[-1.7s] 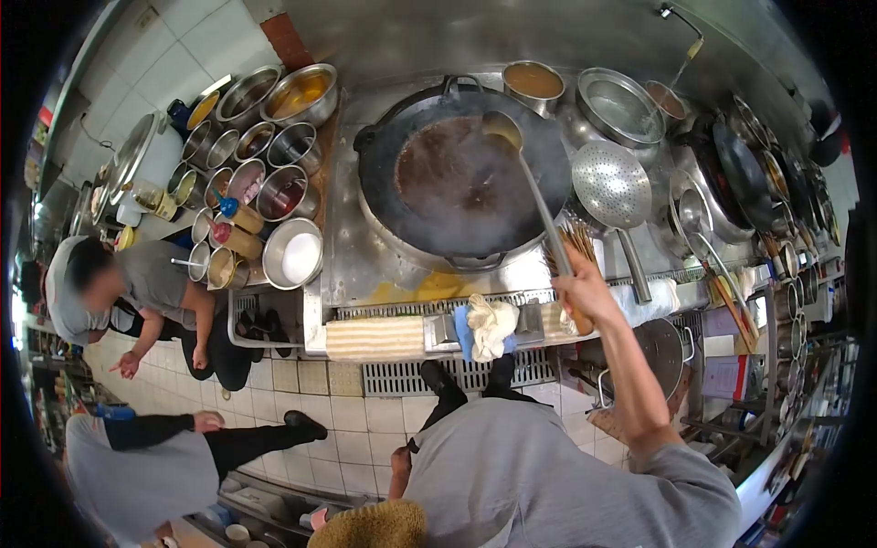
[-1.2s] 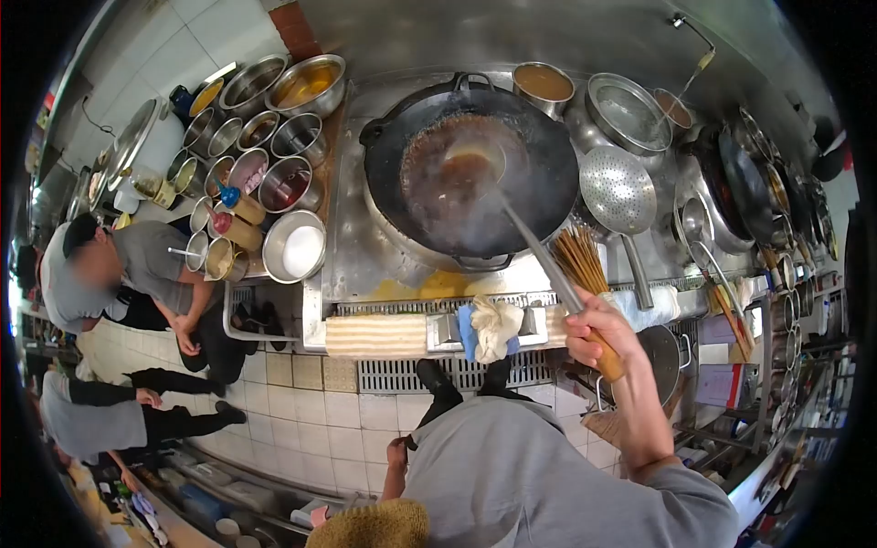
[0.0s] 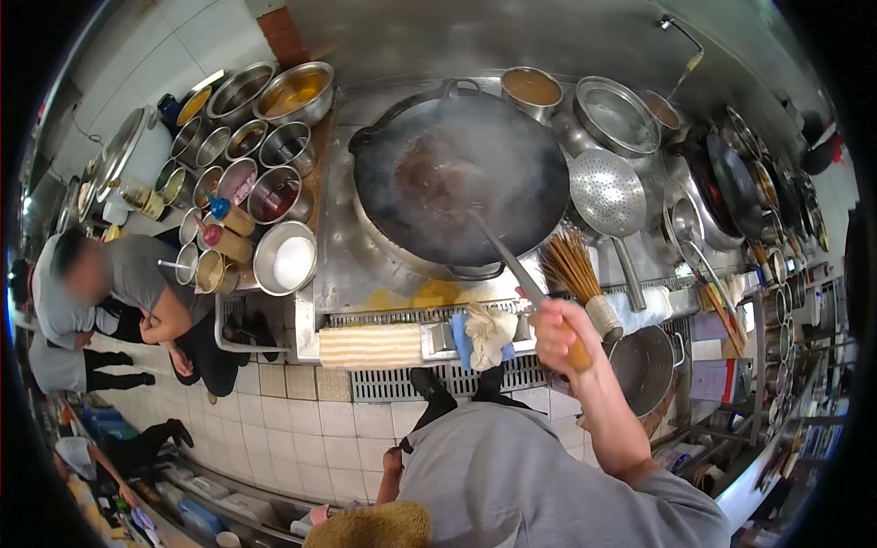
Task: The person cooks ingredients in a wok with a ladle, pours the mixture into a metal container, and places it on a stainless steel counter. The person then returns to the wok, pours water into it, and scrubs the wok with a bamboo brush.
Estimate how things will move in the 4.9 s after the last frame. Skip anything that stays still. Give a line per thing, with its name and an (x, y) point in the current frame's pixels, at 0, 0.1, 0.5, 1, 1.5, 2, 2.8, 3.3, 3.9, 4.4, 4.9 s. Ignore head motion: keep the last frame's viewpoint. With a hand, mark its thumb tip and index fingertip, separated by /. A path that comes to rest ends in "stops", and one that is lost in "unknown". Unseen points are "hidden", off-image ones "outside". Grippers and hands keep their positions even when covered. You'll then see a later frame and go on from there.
long metal ladle with wooden handle: (504, 253) (502, 236) (514, 263) (524, 212) (533, 252) (644, 105) (548, 202) (504, 221) (516, 224) (534, 202) (525, 230)
left hand: (397, 445)/(399, 443) (398, 443)/(399, 440) (397, 441)/(400, 439) (392, 438)/(394, 434) (397, 443)/(399, 438) (395, 432)/(397, 429) (371, 431)/(374, 428) (376, 418)/(379, 411) (386, 445)/(389, 443) stops
right hand: (542, 310)/(523, 295) (539, 293)/(526, 277) (542, 316)/(527, 300) (542, 277)/(538, 248) (578, 328)/(561, 299) (696, 260)/(684, 194) (567, 293)/(575, 250) (531, 295)/(525, 271) (529, 303)/(531, 273) (545, 282)/(547, 246) (574, 304)/(557, 277)

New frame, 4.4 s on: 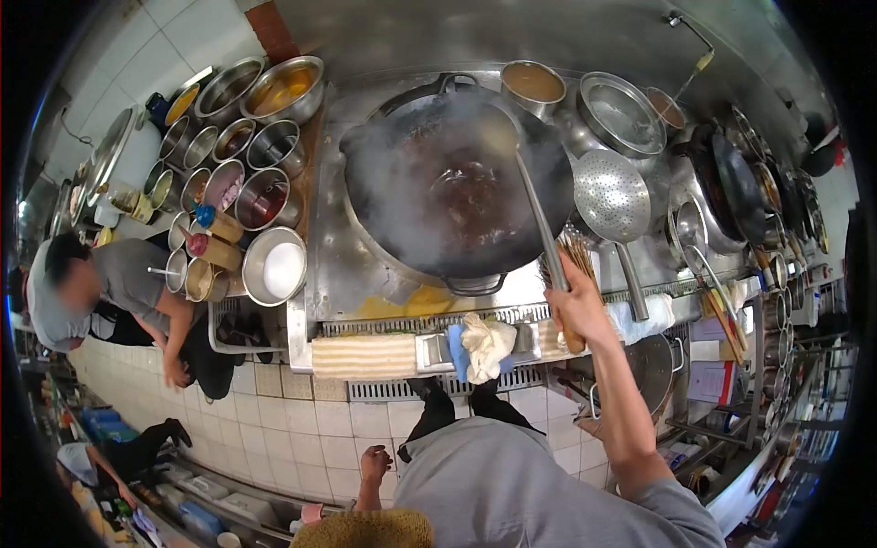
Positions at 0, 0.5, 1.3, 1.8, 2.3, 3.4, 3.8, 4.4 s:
long metal ladle with wooden handle: (537, 212) (529, 249) (535, 260) (519, 267) (529, 261) (525, 262) (521, 265) (529, 253)
steel bowl of white slurry: (275, 266) (275, 266) (275, 266) (275, 267) (310, 236) (421, 131) stops
left hand: (383, 452)/(385, 448) (387, 451)/(390, 449) (296, 348)/(302, 345) (277, 295)/(273, 296) (287, 271)/(283, 277) (386, 157)/(380, 171) stops
right hand: (547, 300)/(550, 259) (579, 334)/(561, 300) (541, 351)/(546, 313) (520, 345)/(527, 310) (526, 351)/(534, 311) (548, 330)/(536, 304) (545, 338)/(533, 307) (536, 337)/(537, 300)

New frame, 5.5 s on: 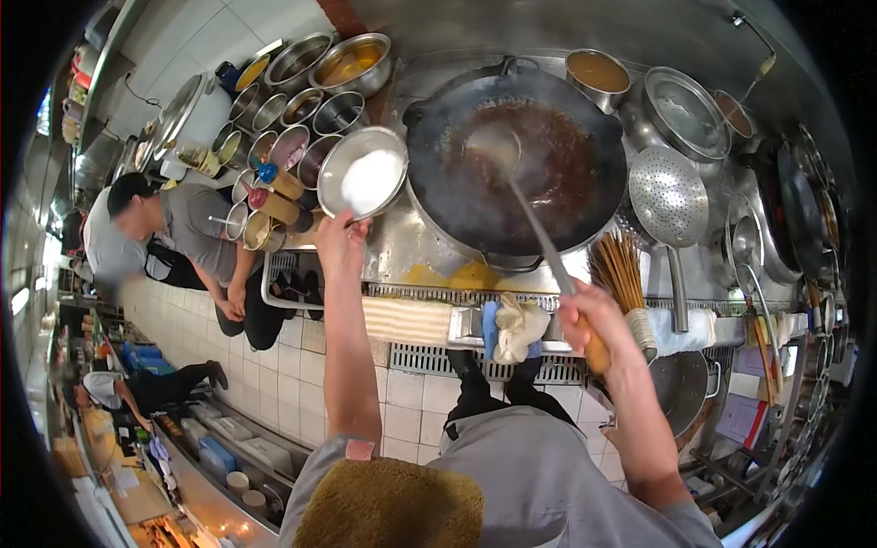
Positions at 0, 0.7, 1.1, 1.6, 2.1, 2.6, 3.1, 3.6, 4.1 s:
long metal ladle with wooden handle: (540, 236) (548, 230) (581, 191) (560, 239) (601, 209) (595, 213) (586, 197) (383, 96) (333, 79)
steel bowl of white slurry: (363, 174) (330, 228) stops
left hand: (348, 212)/(346, 213) (332, 251)/(333, 257) (473, 370)/(481, 372) (573, 374)/(576, 356) (574, 355)/(570, 334) (572, 356)/(570, 336) (564, 364)/(566, 348) (434, 392)/(431, 389) (402, 440)/(406, 441)
right hand: (562, 306)/(558, 279) (546, 312)/(558, 278) (595, 262)/(595, 226) (614, 305)/(583, 284) (628, 327)/(633, 277) (614, 323)/(618, 274) (613, 310)/(611, 263) (410, 138)/(413, 129) (343, 91)/(347, 92)

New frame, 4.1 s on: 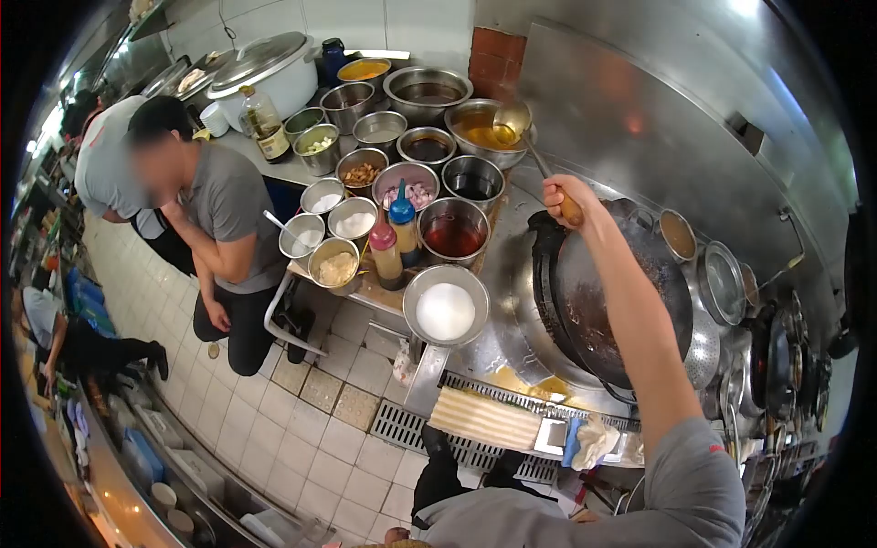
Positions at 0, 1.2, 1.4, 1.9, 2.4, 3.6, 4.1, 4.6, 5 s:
long metal ladle with wooden handle: (540, 162) (680, 388) (669, 378) (653, 385) stops
squeeze bottle with yellow cap: hidden hidden hidden hidden hidden hidden (61, 439) hidden (140, 498)
left hand: (405, 519)/(406, 521) (432, 528)/(429, 521) (424, 542)/(420, 535) outside outside (121, 506)/(123, 516) (121, 507)/(123, 516) (120, 499)/(117, 504) (160, 517)/(145, 493)
right hand: (546, 182)/(553, 186) (683, 463)/(686, 429) (671, 447)/(679, 416) (637, 431)/(661, 398) (312, 507)/(300, 475) (73, 446)/(66, 434) (61, 442)/(58, 435) unknown

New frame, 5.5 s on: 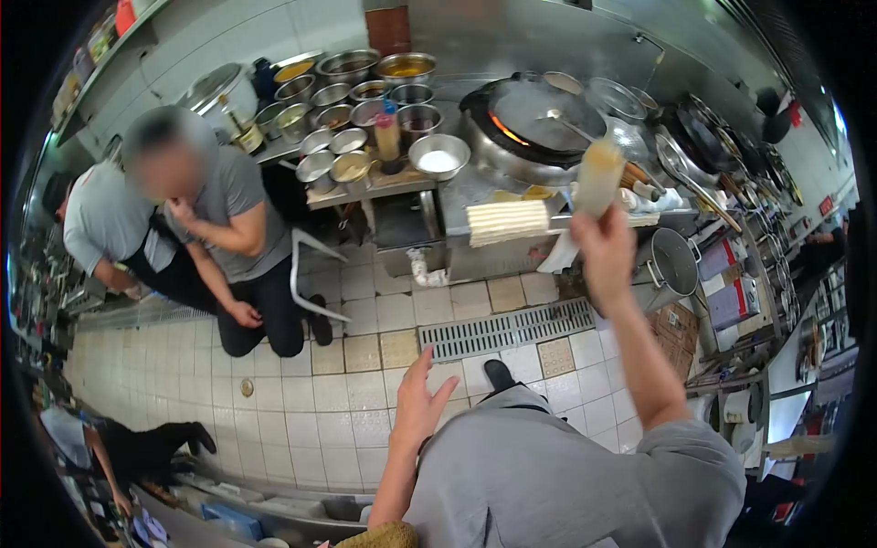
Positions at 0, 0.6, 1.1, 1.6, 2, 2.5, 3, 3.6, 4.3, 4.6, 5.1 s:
squeeze bottle with yellow cap: (596, 182) (618, 83) (641, 77) (640, 74) (642, 78) (651, 97) (360, 385) outside outside hidden hidden
left hand: (455, 382)/(426, 349) (455, 456)/(449, 458) (450, 446)/(440, 442) (450, 458)/(445, 455) (452, 458)/(445, 456) (371, 492)/(359, 489) outside outside outside outside outside
right hand: (575, 218)/(583, 197) (625, 85)/(623, 82) (645, 75)/(645, 75) (645, 73)/(645, 73) (644, 76)/(647, 76) (637, 101)/(647, 106) (373, 373)/(370, 359) outside/(157, 543) outside outside (366, 409)/(386, 404)

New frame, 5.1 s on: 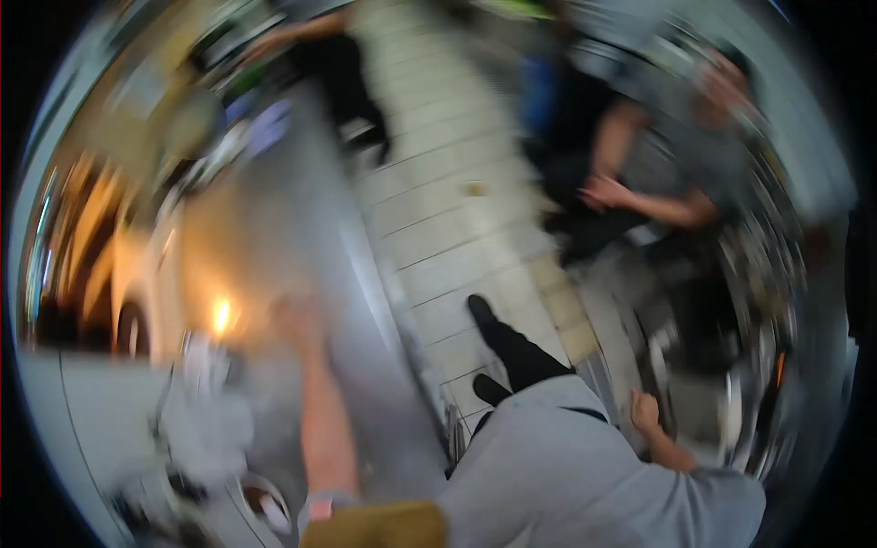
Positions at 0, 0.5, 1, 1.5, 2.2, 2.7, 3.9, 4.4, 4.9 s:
cylindrical steel container: outside outside outside outside outside outside (777, 472) stops
left hand: (308, 298)/(284, 297) (460, 343)/(445, 331) (670, 479)/(680, 466) (683, 481)/(694, 475) (685, 486)/(690, 474) (686, 492)/(691, 481) (649, 478)/(642, 467) (668, 462)/(660, 451) (642, 463)/(633, 454)
right hand: (630, 389)/(634, 402) (602, 513)/(602, 511) outside outside outside outside (769, 476)/(772, 476) (761, 475)/(767, 467) (769, 477)/(769, 471)

